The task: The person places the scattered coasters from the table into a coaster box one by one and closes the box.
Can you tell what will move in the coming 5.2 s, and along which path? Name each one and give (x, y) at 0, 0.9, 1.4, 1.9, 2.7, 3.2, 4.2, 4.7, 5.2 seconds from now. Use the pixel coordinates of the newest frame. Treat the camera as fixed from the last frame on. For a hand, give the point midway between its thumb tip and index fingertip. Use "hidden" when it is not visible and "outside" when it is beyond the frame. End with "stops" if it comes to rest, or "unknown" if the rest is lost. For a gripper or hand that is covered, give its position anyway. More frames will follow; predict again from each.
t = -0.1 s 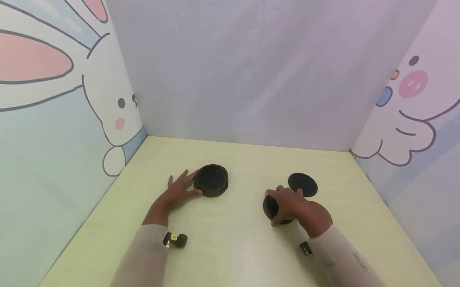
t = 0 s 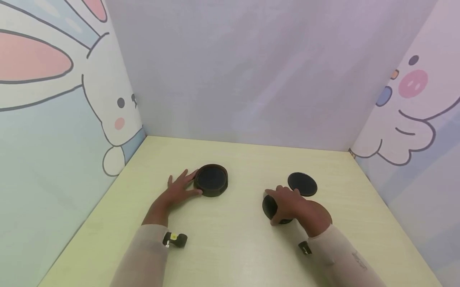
black round coaster: (275, 208) (274, 207) (273, 204) (271, 200) (260, 190) (247, 184) (225, 181) (216, 180) (210, 179)
right hand: (270, 211) (273, 212) (271, 206) (270, 202) (258, 193) (245, 187) (222, 183) (214, 179) (206, 178)

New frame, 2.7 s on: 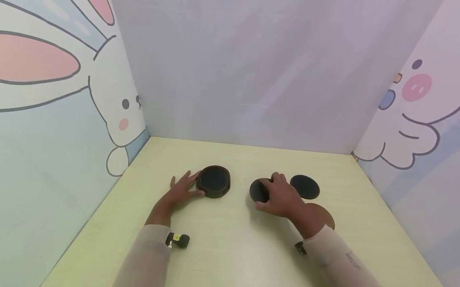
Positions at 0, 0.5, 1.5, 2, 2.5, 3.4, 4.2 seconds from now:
black round coaster: (262, 191) (250, 186) (228, 182) (219, 181) (212, 180) stops
right hand: (261, 194) (248, 188) (225, 184) (217, 180) (209, 179) (208, 180) (211, 177)

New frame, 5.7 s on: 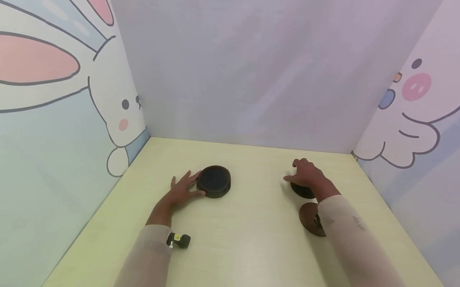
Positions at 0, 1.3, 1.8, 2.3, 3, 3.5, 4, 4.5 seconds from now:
black round coaster: (304, 190) (304, 186) (304, 186) (306, 184) (295, 179) (273, 175) (255, 174) (233, 172)
right hand: (291, 174) (302, 189) (302, 190) (305, 187) (293, 181) (272, 177) (253, 177) (230, 175)

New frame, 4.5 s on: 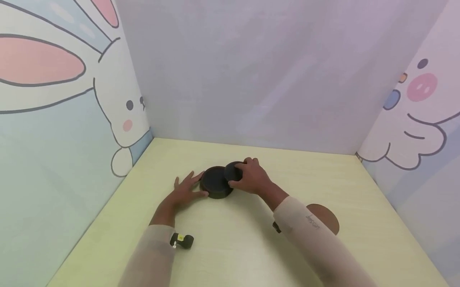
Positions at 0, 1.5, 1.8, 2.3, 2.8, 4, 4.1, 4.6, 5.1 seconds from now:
black round coaster: (236, 172) (215, 179) stops
right hand: (233, 176) (212, 180) (212, 181) (212, 180) (218, 182) (227, 183) (227, 184) (229, 184) (249, 186)

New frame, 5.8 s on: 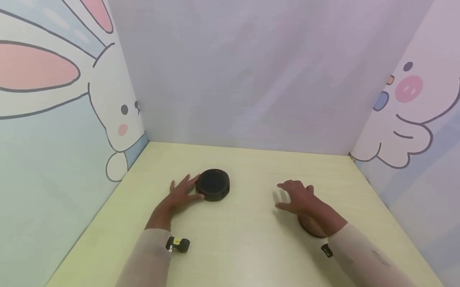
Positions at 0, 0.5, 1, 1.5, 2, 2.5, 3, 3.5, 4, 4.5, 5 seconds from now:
brown round box lid: (311, 225) (311, 225) (314, 219) (313, 220) (312, 217) (308, 210) (300, 201) (287, 193) (273, 187) (259, 182) (240, 177)
right hand: (278, 198) (299, 212) (307, 222) (308, 223) (305, 220) (303, 209) (295, 201) (282, 196) (268, 191) (254, 186) (235, 179)

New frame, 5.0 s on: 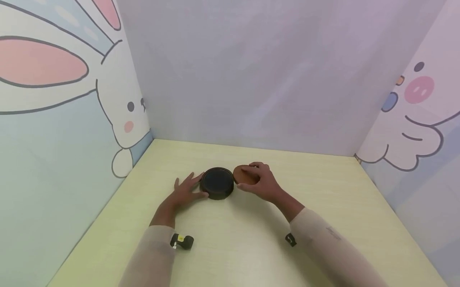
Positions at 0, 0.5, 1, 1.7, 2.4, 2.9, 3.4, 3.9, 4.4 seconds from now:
brown round box lid: (247, 176) (228, 176) (220, 178) stops
right hand: (240, 178) (221, 177) (212, 177) (206, 182) (207, 181) (208, 182) (210, 182) (213, 180) (222, 176)

